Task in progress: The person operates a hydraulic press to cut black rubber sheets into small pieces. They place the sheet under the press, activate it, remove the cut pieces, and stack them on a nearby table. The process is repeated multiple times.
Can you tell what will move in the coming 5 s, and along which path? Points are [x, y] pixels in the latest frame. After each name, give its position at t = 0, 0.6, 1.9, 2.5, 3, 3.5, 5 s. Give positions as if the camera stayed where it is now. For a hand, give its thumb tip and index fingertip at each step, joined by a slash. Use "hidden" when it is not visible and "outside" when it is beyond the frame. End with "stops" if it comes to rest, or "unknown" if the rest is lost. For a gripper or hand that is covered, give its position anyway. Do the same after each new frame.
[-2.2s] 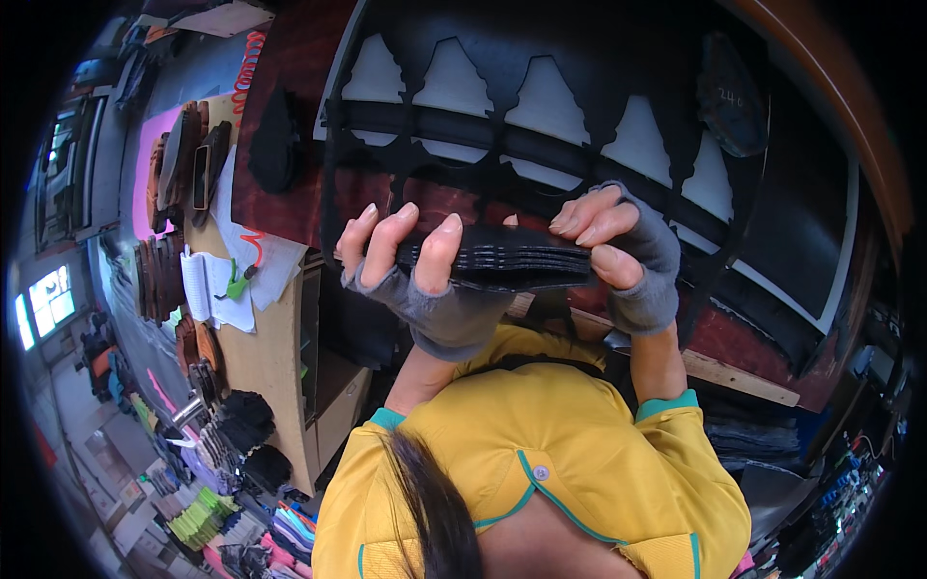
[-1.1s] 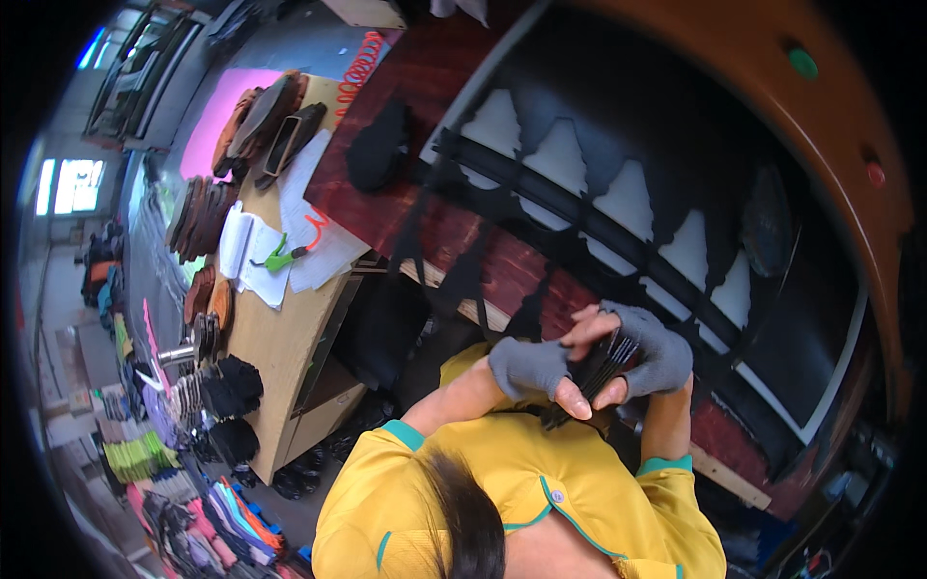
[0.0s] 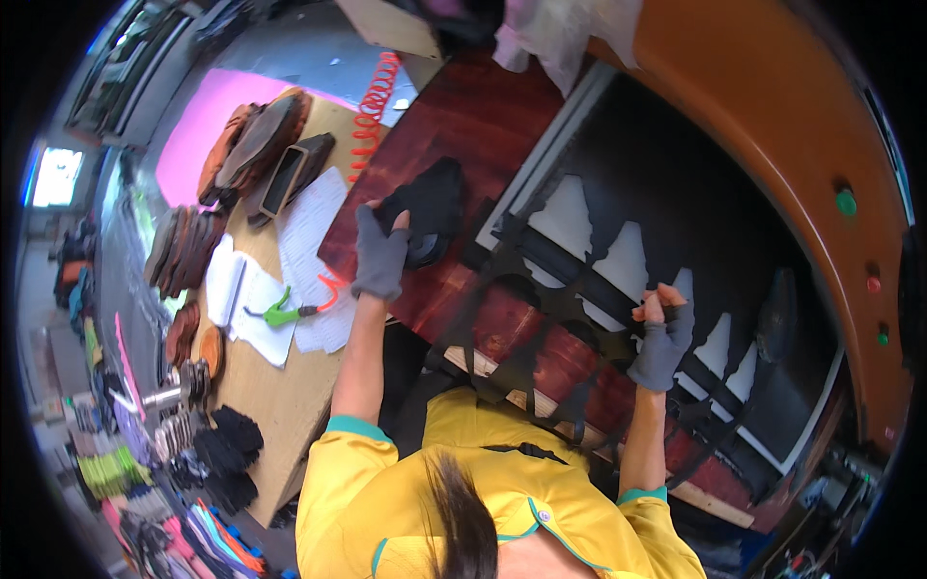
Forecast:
stack of black cut rubber pieces: [423, 206] [455, 182] stops
blue metal cutting die marked 240: [778, 316] [781, 300] [612, 190] [617, 175] [626, 157] [640, 162] [640, 162]
black rubber sheet with cutouts: [666, 232] [664, 255] [662, 248] [675, 245] [675, 245] [682, 248] [684, 244]
red sliding press table with wooden edge: [565, 359] [612, 395] [591, 332] [591, 332] [601, 337] [599, 319] [595, 321]
left hand: [404, 215]/[381, 203] [606, 374]/[616, 345] [557, 239]/[567, 195] [566, 232]/[575, 182] [578, 191]/[593, 153] [575, 352]/[580, 340] [579, 347]/[578, 335]
right hand: [650, 300]/[658, 286] [758, 312]/[799, 313] [578, 266]/[628, 220] [587, 243]/[631, 205] [597, 207]/[649, 181] [750, 313]/[815, 355] [603, 366]/[609, 369]

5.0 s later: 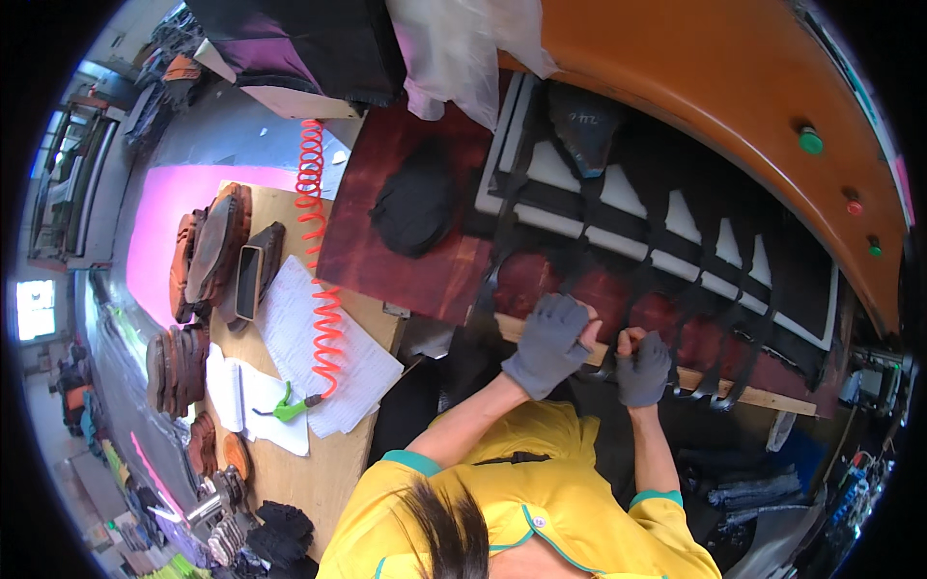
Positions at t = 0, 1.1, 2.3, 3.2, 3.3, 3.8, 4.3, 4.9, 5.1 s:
blue metal cutting die marked 240: [585, 127] [625, 156] [638, 133] [638, 133] [638, 133] [638, 133] [659, 177] [688, 208] [684, 195]
black rubber sheet with cutouts: [652, 195] [657, 214] [673, 190] [646, 163] [647, 170] [671, 170] [645, 230] [647, 214] [646, 200]
red sliding press table with wooden edge: [601, 297] [599, 332] [659, 299] [642, 225] [644, 221] [631, 280] [646, 347] stops
left hand: [596, 326]/[590, 315] [564, 209]/[559, 197] [602, 198]/[600, 174] [630, 240]/[618, 224] [629, 240]/[617, 226] [629, 246]/[606, 211] [620, 249]/[600, 216] [640, 263]/[635, 236] [643, 245]/[639, 220]
right hand: [622, 336]/[628, 337] [636, 157]/[629, 112] [648, 181]/[715, 162] [644, 252]/[654, 254] [644, 248]/[656, 253] [647, 245]/[676, 223] [664, 205]/[672, 146] [672, 250]/[714, 212] [675, 242]/[711, 213]

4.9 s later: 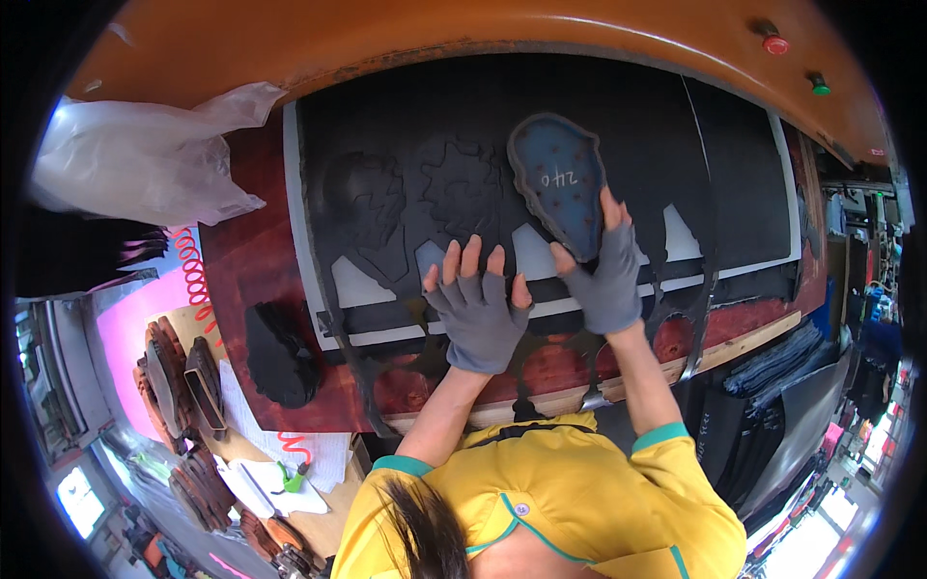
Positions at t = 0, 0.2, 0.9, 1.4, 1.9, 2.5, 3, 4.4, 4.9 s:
blue metal cutting die marked 240: [559, 181] [553, 159] [554, 65] [554, 65] [554, 65] [543, 149] [651, 163] hidden hidden
black rubber sheet with cutouts: [500, 217] [494, 198] [510, 114] [510, 129] [518, 128] [509, 196] [534, 207] [570, 144] [548, 136]
red sliding press table with wooden edge: [550, 369] [550, 369] [527, 205] [519, 192] [532, 220] [565, 356] [565, 356] [593, 196] [573, 191]
left hand: [514, 275]/[495, 249] [512, 251]/[494, 225] [540, 241]/[525, 216] [532, 240]/[516, 232] [534, 271]/[523, 264] [515, 264]/[492, 229] [529, 282]/[505, 246] [678, 59]/outside [527, 234]/[515, 228]

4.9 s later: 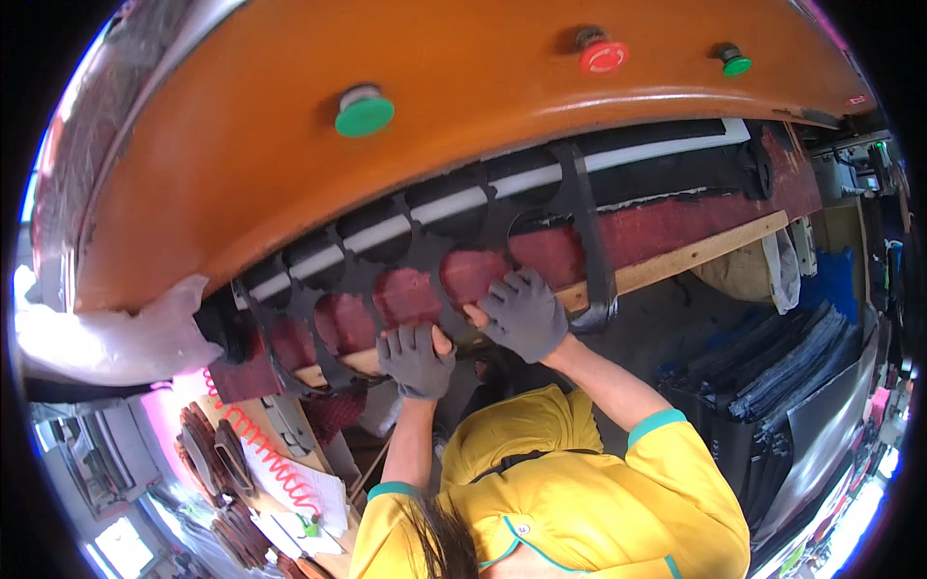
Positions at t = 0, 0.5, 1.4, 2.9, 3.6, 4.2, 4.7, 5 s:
blue metal cutting die marked 240: hidden [456, 160] [457, 267] [530, 186] [524, 143] [524, 143] [524, 143] [546, 200]
black rubber sheet with cutouts: [420, 239] [402, 246] [418, 318] [421, 272] [452, 228] [408, 238] [403, 264] [416, 310]
red sliding press table with wooden edge: [471, 278] [485, 319] [516, 442] [509, 401] [531, 282] [484, 300] [499, 351] [524, 410]
left hand: [436, 327]/[425, 323] [452, 364]/[442, 369] [461, 372]/[432, 346] [511, 303]/[485, 271] [477, 102]/[390, 48] [466, 334]/[449, 323] [493, 393]/[473, 376] [511, 418]/[489, 403]
right hand: [475, 311]/[495, 308] [493, 356]/[510, 352] [464, 318]/[458, 243] [537, 241]/[560, 186] [539, 300]/[551, 292] [534, 290]/[555, 298] [558, 344]/[572, 348] [548, 271]/[573, 209]

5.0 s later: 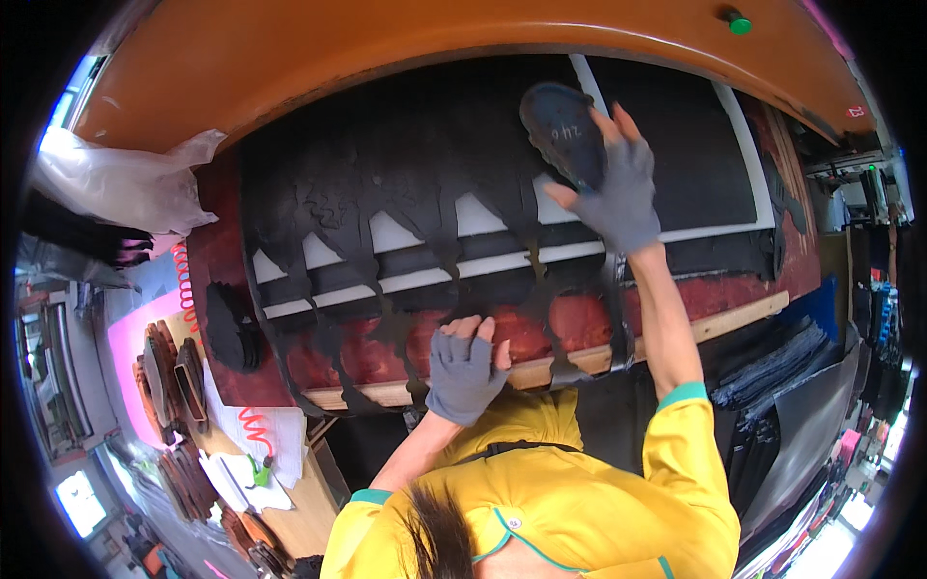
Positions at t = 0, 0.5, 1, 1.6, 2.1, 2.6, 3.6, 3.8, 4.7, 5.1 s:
blue metal cutting die marked 240: [563, 135] [623, 172] [666, 178] [672, 183] stops
black rubber sheet with cutouts: [435, 195] [451, 223] [437, 254] [395, 237] [376, 270] [404, 249] [426, 259] [421, 241] [442, 236] [447, 250]
red sliding press table with wooden edge: [519, 336] [576, 373] [515, 379] stops
stack of black cut rubber pieces: hidden hidden hidden hidden [328, 181] [386, 334] [447, 319] [460, 200] [524, 306] [616, 86]
left hand: [504, 343]/[487, 316] [544, 387]/[535, 365] [535, 423]/[535, 399] [340, 377]/[318, 362] [353, 392]/[326, 386] [392, 367]/[385, 349] [457, 362]/[445, 333] [464, 389]/[436, 359] [529, 355]/[523, 352] [554, 387]/[551, 374]
right hand: [561, 186]/[590, 130] [627, 186]/[602, 121] [644, 176]/[672, 131] [410, 321]/[394, 314] [324, 118]/[323, 123] [394, 361]/[381, 339] [468, 344]/[453, 330] [483, 143]/[483, 129] [540, 327]/[526, 308] [677, 79]/[668, 76]

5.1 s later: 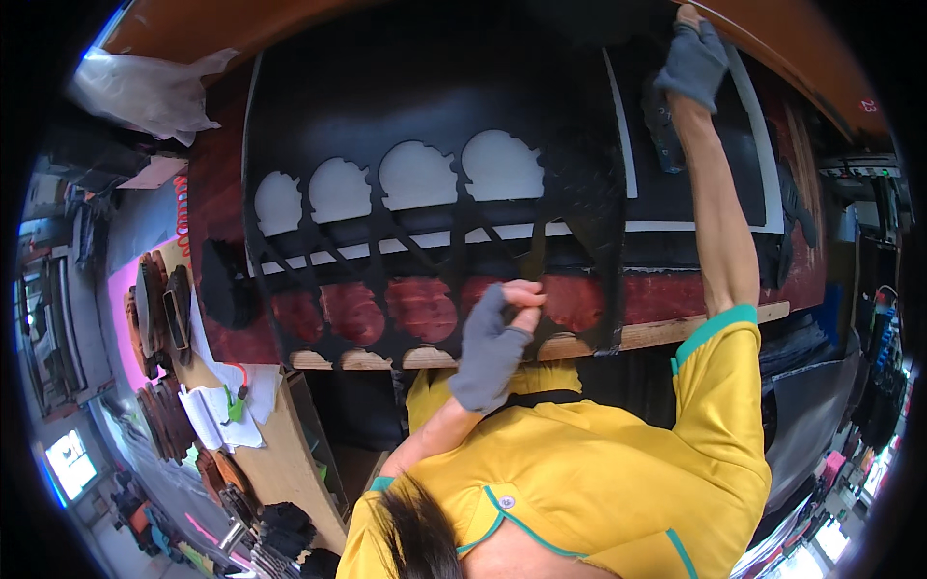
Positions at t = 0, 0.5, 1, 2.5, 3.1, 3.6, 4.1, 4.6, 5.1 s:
stack of black cut rubber pieces: [616, 26] [587, 224] [588, 140] [468, 146] [528, 258] [541, 316] [562, 342] [586, 371] [605, 398]
left hand: [536, 313]/[533, 297] [588, 261]/[582, 259] [588, 256]/[572, 249] [447, 169]/[428, 132] [523, 271]/[530, 226] [520, 257]/[529, 242] [504, 281]/[533, 258] [559, 324]/[574, 310] [574, 390]/[588, 348]
right hand: [675, 22]/[668, 23] [608, 250]/[599, 216] [632, 127]/[626, 118] [516, 96]/[518, 96] [502, 338]/[472, 215] [505, 356]/[506, 303] [537, 378]/[534, 329] [576, 407]/[574, 377] [608, 444]/[594, 407]

